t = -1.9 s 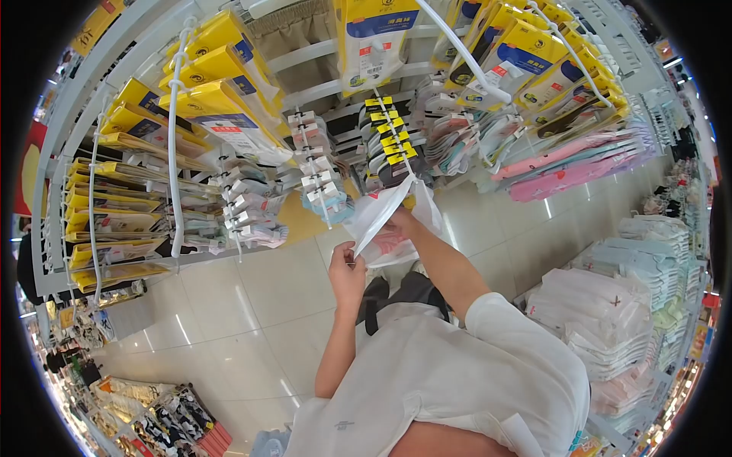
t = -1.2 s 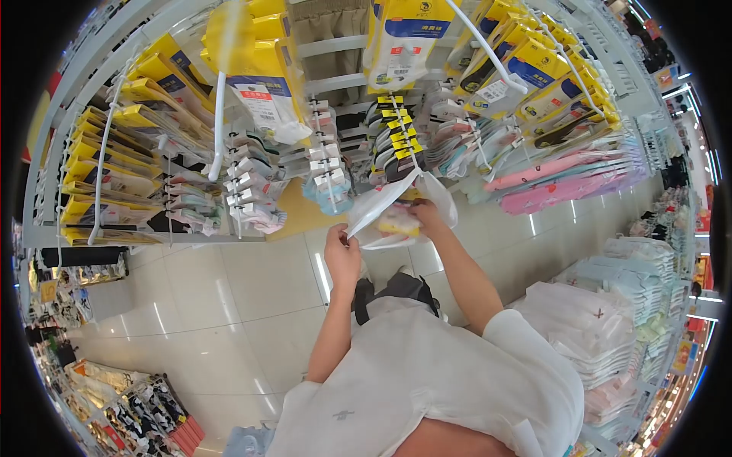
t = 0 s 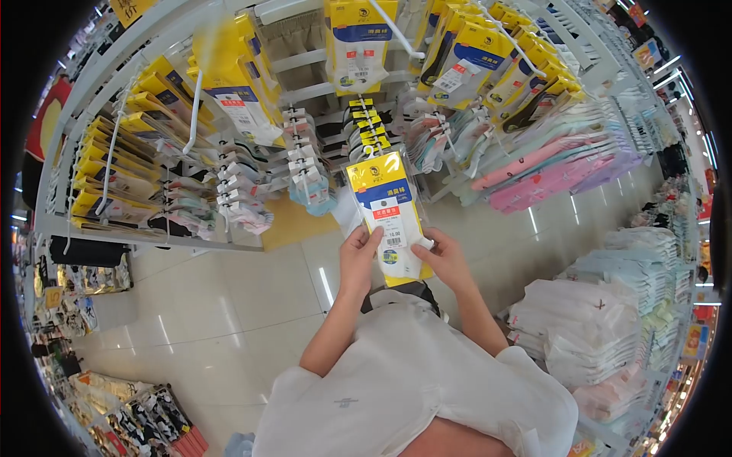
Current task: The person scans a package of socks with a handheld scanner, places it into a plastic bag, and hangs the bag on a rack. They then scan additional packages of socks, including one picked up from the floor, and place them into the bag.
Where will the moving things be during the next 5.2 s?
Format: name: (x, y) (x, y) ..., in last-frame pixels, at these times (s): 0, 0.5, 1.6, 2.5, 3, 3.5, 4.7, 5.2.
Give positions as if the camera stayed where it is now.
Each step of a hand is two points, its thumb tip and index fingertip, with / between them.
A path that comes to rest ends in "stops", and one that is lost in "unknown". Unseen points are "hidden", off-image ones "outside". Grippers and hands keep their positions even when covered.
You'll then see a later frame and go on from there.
yellow pack of white socks: (389, 219) (389, 235) (439, 244) (444, 238) (395, 300) (410, 285) (445, 258) (487, 266)
black handheld barcode scanner: hidden hidden hidden (492, 277) (470, 299) (481, 310) hidden hidden
left hand: (378, 234)/(380, 229) (402, 231)/(427, 221) (448, 263)/(445, 254) (454, 262)/(453, 252) (398, 288)/(421, 282) (414, 284)/(422, 280) (445, 279)/(435, 276) (419, 318)/(409, 310)
right hand: (415, 250)/(416, 235) (423, 302)/(422, 267) (469, 311)/(471, 316) (486, 293)/(486, 280) (466, 299)/(470, 305) (463, 281)/(465, 275) (460, 266)/(455, 254) (502, 278)/(499, 270)

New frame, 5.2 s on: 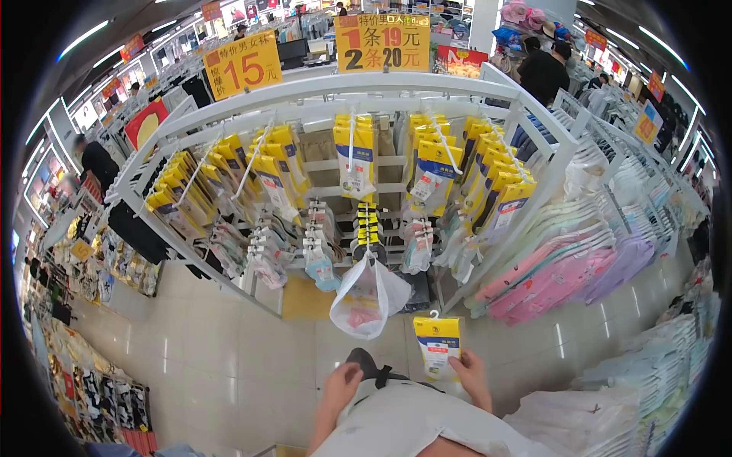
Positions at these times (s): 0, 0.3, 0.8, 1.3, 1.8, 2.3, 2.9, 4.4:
yellow pack of white socks: (438, 347) (426, 329) (414, 316) (423, 289) (390, 209) (369, 182) (356, 171) (356, 171)
left hand: (362, 374)/(358, 367) (375, 389)/(373, 382) (369, 343)/(366, 339) (359, 338)/(356, 335) (352, 334)/(351, 331) (334, 333)/(333, 331) (365, 320)/(359, 311) (364, 291)/(368, 295)
right hand: (451, 360)/(452, 355) (442, 340)/(444, 333) (430, 328)/(429, 320) (431, 304)/(434, 293) (401, 218)/(404, 206) (378, 192)/(382, 182) (389, 288)/(395, 276) (420, 391)/(421, 390)

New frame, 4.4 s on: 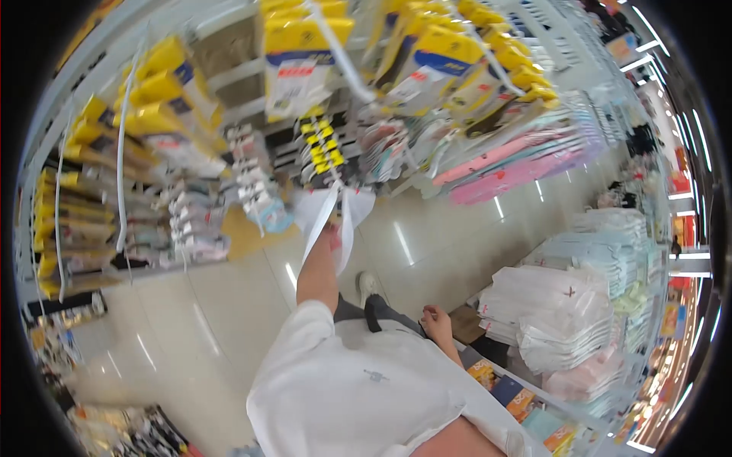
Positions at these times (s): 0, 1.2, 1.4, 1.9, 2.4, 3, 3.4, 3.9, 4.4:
yellow pack of white and grey socks: hidden (315, 239) (322, 247) (305, 284) (381, 283) (410, 252) (401, 247) (356, 242) (325, 230)
white plastic bag: (335, 219) (343, 242) (350, 259) (485, 323) stops
left hand: (320, 212)/(325, 215) (325, 242)/(322, 246) (333, 259)/(324, 259) (298, 312)/(281, 299) (354, 326)/(342, 304) (371, 303)/(366, 289) (353, 297)/(351, 281) (339, 279)/(338, 270) (312, 256)/(311, 233)
right hand: (427, 314)/(426, 311) (424, 296)/(422, 293) (420, 286)/(418, 283) (409, 289)/(403, 284) (436, 268)/(424, 258) (444, 251)/(433, 241) (420, 254)/(416, 239) (375, 242)/(370, 228) (341, 278)/(343, 247)

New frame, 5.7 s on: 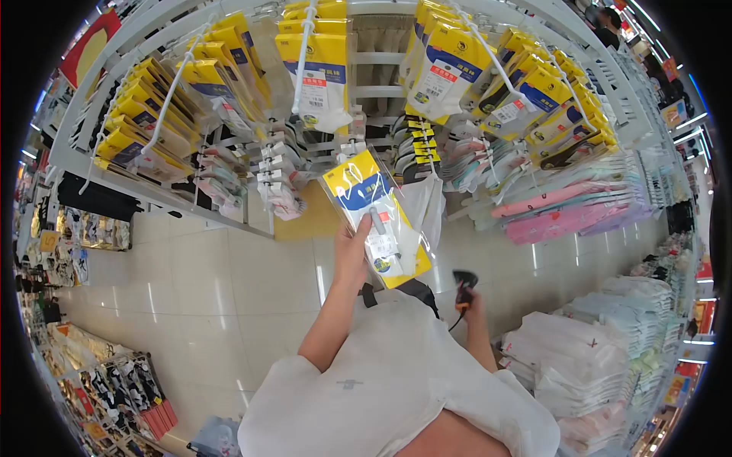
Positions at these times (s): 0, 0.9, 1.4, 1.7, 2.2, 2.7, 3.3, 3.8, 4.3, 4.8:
yellow pack of white and grey socks: (375, 219) (362, 240) (352, 249) (347, 241) (391, 236) (417, 234) (483, 173) (464, 113) (453, 91) (453, 91)
black handheld barcode scanner: (464, 286) (455, 283) (422, 290) (417, 287) (458, 299) hidden hidden hidden hidden hidden
white plastic bag: (422, 210) (422, 210) (422, 210) (422, 210) (422, 210) (422, 210) (422, 210) (422, 210) (412, 218) (398, 220)
left hand: (368, 217)/(367, 209) (353, 223)/(372, 221) (358, 228)/(383, 226) (351, 218)/(376, 217) (366, 211)/(384, 214) (392, 217)/(403, 219) (389, 232)/(397, 236) (399, 256)/(402, 259) (427, 247)/(420, 241) (413, 228)/(411, 224)
right hand: (467, 288)/(463, 286) (446, 300)/(449, 288) (420, 310)/(421, 302) (418, 305)/(421, 298) (452, 303)/(453, 308) (457, 275)/(463, 271) (506, 167)/(507, 154) (493, 105)/(490, 90) (495, 206)/(496, 198) (467, 296)/(465, 294)

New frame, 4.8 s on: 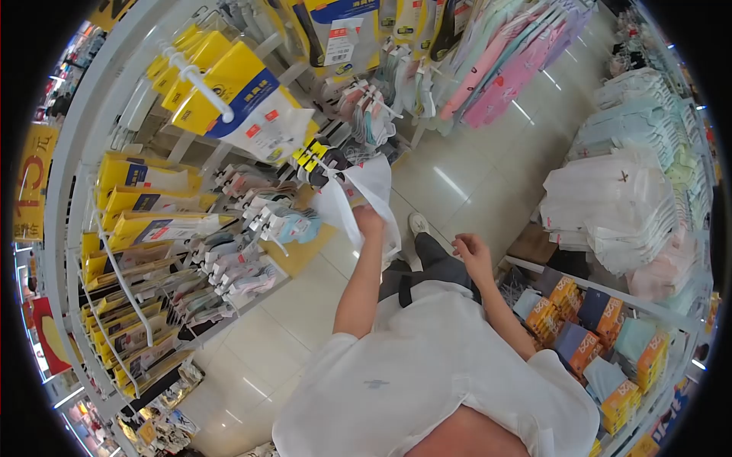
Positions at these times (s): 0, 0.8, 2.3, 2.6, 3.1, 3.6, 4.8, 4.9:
yellow pack of light blue socks: hidden hidden (343, 290) (376, 218) (438, 180) (418, 151) (408, 177) (410, 176)
white plastic bag: (358, 202) (354, 201) (374, 197) (383, 188) stops
left hand: (371, 205)/(368, 202) (359, 200)/(361, 198) (356, 311)/(339, 303) (387, 252)/(374, 236) (420, 222)/(406, 210) (433, 201)/(418, 189) (436, 221)/(425, 214) (435, 219)/(423, 213)
right hand: (459, 241)/(458, 238) (452, 265)/(452, 261) (398, 226)/(391, 211) (420, 182)/(408, 186) (473, 136)/(461, 143) (487, 224)/(491, 232) (491, 224)/(482, 209) (494, 215)/(487, 202)

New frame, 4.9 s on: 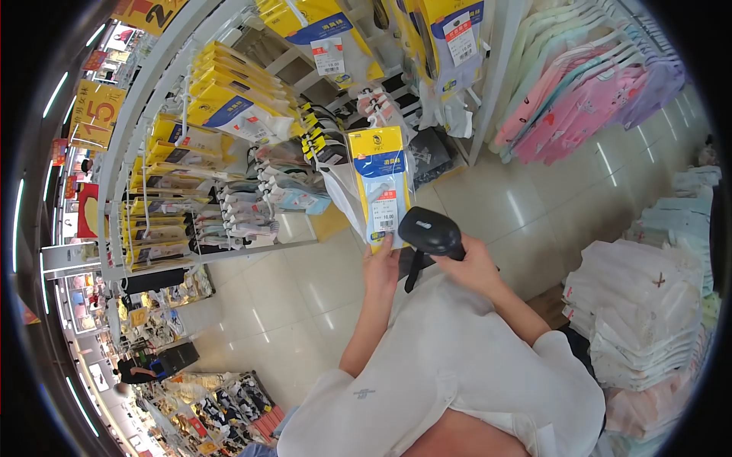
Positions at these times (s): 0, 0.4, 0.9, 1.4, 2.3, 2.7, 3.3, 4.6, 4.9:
yellow pack of light blue socks: (381, 189) (392, 205) (367, 207) (381, 201) (384, 208) (405, 192) (390, 226) (275, 141) (280, 130)
black handheld barcode scanner: (431, 234) (478, 205) (487, 253) hidden hidden hidden hidden hidden hidden
white plastic bag: (342, 194) (342, 194) (342, 194) (342, 194) (342, 194) (342, 194) (342, 194) (342, 194) (312, 205)
left hand: (388, 236)/(384, 226) (373, 255)/(380, 239) (371, 248)/(388, 233) (414, 245)/(443, 249) (375, 219)/(371, 203) (402, 238)/(399, 210) (354, 203)/(362, 200) (301, 223)/(302, 219) (335, 230)/(308, 211)
right hand: (435, 255)/(438, 239) (477, 221)/(487, 216) (475, 254)/(487, 249) (406, 218)/(401, 207) (407, 236)/(428, 193) (409, 251)/(420, 197) (409, 243)/(396, 231) (294, 159)/(290, 141) (295, 165)/(296, 141)

